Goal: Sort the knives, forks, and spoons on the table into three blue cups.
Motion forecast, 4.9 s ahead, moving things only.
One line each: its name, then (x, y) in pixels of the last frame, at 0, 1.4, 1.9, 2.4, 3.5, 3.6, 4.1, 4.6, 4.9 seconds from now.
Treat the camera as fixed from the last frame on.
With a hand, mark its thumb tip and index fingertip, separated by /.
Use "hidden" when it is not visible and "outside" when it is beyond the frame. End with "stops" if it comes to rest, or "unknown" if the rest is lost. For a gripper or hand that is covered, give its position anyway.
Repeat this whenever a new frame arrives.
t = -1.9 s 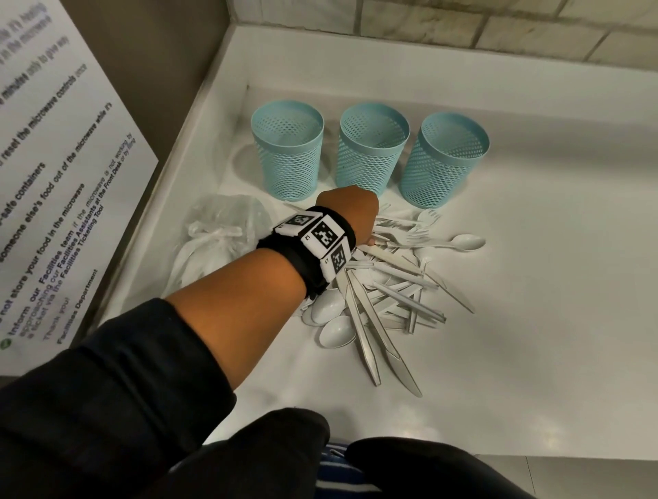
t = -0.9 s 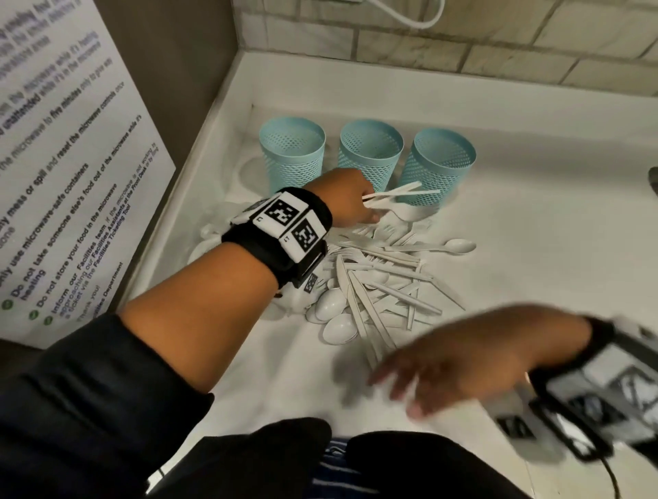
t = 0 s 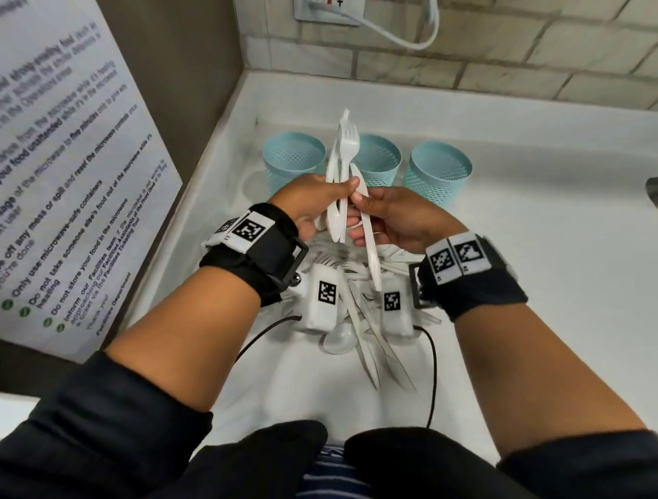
white plastic knife: (367, 226) (368, 236) (368, 232) (368, 232) (362, 96) (345, 99) (279, 139) stops
white plastic fork: (345, 170) (333, 205) (343, 198) (342, 197) (309, 174) (305, 171) (319, 166) (358, 164) (413, 118)
pair of white plastic spoons: (334, 185) (324, 222) (329, 211) (330, 216) (298, 195) (295, 194) (309, 187) (333, 182) (334, 183)
left hand: (360, 183)/(363, 191) (338, 200)/(355, 212) (348, 226)/(361, 215) (345, 221)/(358, 208) (316, 188)/(322, 184) (313, 186)/(318, 183) (330, 180)/(333, 180) (348, 184)/(361, 184) (346, 183)/(356, 182)
right hand: (349, 194)/(340, 203) (363, 213)/(349, 204) (363, 210)/(348, 198) (362, 212)/(347, 194) (371, 94)/(404, 40) (350, 101)/(368, 57) (317, 103)/(336, 92) (354, 153)/(361, 150) (422, 109)/(469, 56)

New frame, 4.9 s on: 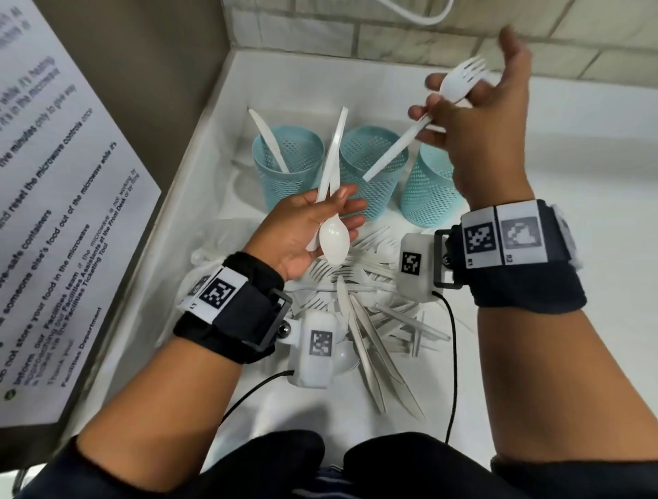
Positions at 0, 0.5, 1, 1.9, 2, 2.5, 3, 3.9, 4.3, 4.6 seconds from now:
white plastic fork: (427, 118) (410, 136) (351, 158) stops
pair of white plastic spoons: (333, 188) (340, 192) (325, 209) (343, 195) (344, 195) (361, 220) (474, 132) (465, 163) stops
left hand: (347, 189)/(358, 188) (343, 196)/(367, 193) (336, 150)/(350, 193) (313, 172)/(335, 175) (313, 155)/(334, 171) (346, 176)/(360, 176) (370, 197)/(367, 195) (324, 251)/(337, 234) (331, 255)/(331, 240) (337, 259)/(332, 248)
right hand: (436, 103)/(494, 37) (409, 131)/(418, 97) (338, 155)/(348, 183) (359, 192)/(347, 177) (360, 195)/(351, 183) (351, 212)/(340, 222) (457, 131)/(454, 121) (467, 122)/(454, 113) (416, 247)/(417, 246) (406, 246)/(424, 245)

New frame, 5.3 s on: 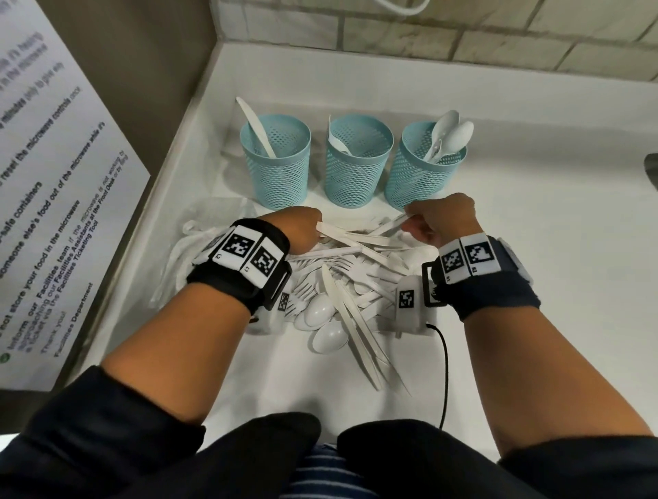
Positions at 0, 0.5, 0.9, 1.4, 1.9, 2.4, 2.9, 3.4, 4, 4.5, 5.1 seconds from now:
bunch of white plastic knives: (355, 240) (354, 238) (340, 234) (339, 232) (319, 215) (324, 217) (332, 210) (333, 206) (334, 207) (330, 217) (326, 215)
pair of white plastic forks: (389, 225) (417, 230) (417, 215) (406, 218) (395, 222) (387, 227) (401, 211) (382, 230) (376, 233) (373, 227) (378, 213)
white plastic spoon: hidden hidden hidden hidden (385, 242) (363, 234) (362, 220) hidden hidden (347, 201) (341, 194)
left hand: (320, 229)/(317, 225) (329, 223)/(317, 218) (306, 228)/(311, 219) (308, 218)/(298, 227) (314, 219)/(323, 221) (318, 235)/(328, 230) (332, 238)/(343, 232) (357, 215)/(353, 218) (348, 208)/(350, 209) (354, 194)/(367, 202) (344, 187)/(355, 201)
right hand: (407, 216)/(419, 213) (421, 212)/(422, 210) (409, 234)/(401, 231) (391, 263)/(377, 252) (382, 237)/(385, 243) (388, 254)/(384, 231) (392, 226)/(385, 223) (358, 224)/(353, 220) (352, 221)/(349, 218) (341, 210)/(343, 216) (365, 184)/(359, 194)

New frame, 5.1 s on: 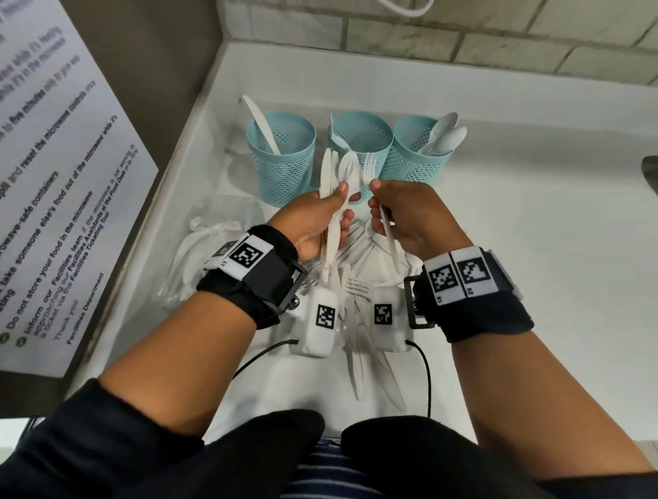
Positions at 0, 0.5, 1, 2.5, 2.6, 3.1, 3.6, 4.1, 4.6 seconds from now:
bunch of white plastic knives: (331, 211) (332, 215) (321, 206) (320, 191) (322, 190) (326, 178) (326, 176) (333, 176) (334, 176)
pair of white plastic forks: (381, 209) (376, 204) (389, 178) hidden hidden (376, 101) stops
white plastic spoon: (345, 190) (350, 192) (336, 180) (342, 178) (344, 177) (354, 165) (361, 161) (474, 62) (438, 116)
left hand: (348, 184)/(359, 198) (357, 200)/(363, 202) (344, 182)/(355, 186) (346, 169)/(357, 169) (348, 168)/(359, 167) (352, 159)/(364, 162) (346, 156)/(364, 159) (355, 150)/(373, 160) (348, 143)/(376, 157)
right hand: (369, 181)/(363, 191) (363, 179)/(357, 189) (399, 133)/(383, 141) (348, 100)/(365, 84) (350, 107)/(363, 94) (347, 123)/(343, 128) (364, 119)/(356, 118) (549, 34)/(546, 29) (462, 83)/(458, 84)

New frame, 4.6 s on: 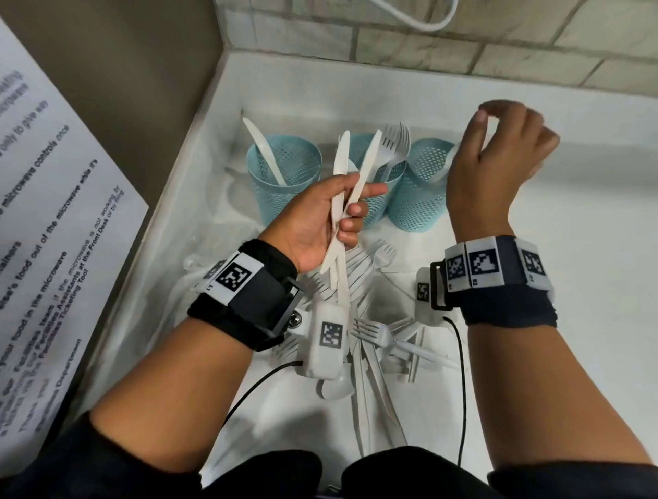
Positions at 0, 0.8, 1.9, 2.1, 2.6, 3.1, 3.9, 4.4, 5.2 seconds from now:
bunch of white plastic knives: (341, 211) (337, 219) (293, 203) (299, 199) (354, 173) (394, 179) (413, 151) (394, 142) (322, 130)
left hand: (358, 177)/(388, 192) (339, 162)/(378, 182) (274, 127)/(318, 148) (262, 126)/(308, 139) (293, 159)/(315, 166) (326, 164)/(357, 202) (362, 219)/(377, 232) (322, 175)/(360, 188) (320, 239)/(320, 244)
right hand: (487, 114)/(482, 111) (368, 155)/(378, 130) (385, 223)/(387, 225) (341, 250)/(346, 248) (408, 149)/(411, 156) (384, 155)/(375, 155) (424, 113)/(415, 118) (372, 118)/(356, 134) (291, 160)/(299, 170)

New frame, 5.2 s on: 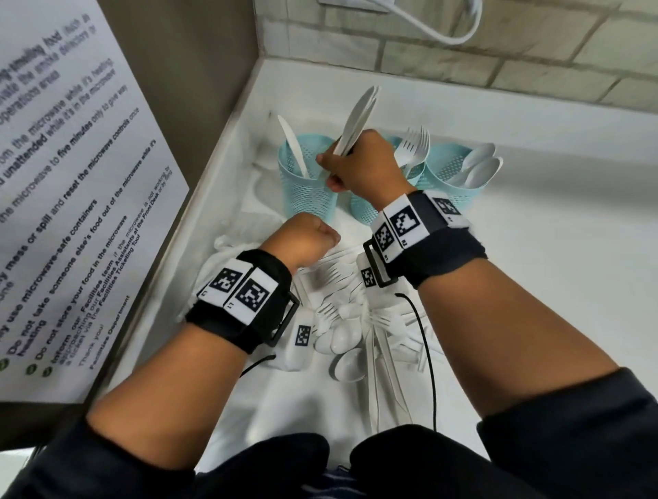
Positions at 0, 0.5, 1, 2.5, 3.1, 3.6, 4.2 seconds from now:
bunch of white plastic knives: (350, 129) (337, 149) stops
blue mesh cup: (368, 196) (373, 185) (370, 187) (381, 188) stops
bunch of white plastic forks: hidden hidden hidden (364, 266) (352, 257) (360, 261) (358, 247)
left hand: (341, 230)/(340, 235) (342, 239)/(339, 241) (351, 262)/(341, 248) (357, 291)/(336, 257) (357, 279)/(338, 266) (355, 277)/(335, 264) (352, 268)/(338, 258)
right hand: (318, 155)/(325, 165) (352, 164)/(370, 164) (375, 181)/(367, 174) (437, 272)/(443, 266) (442, 280)/(428, 279) (413, 285)/(424, 268) (403, 281)/(417, 278)

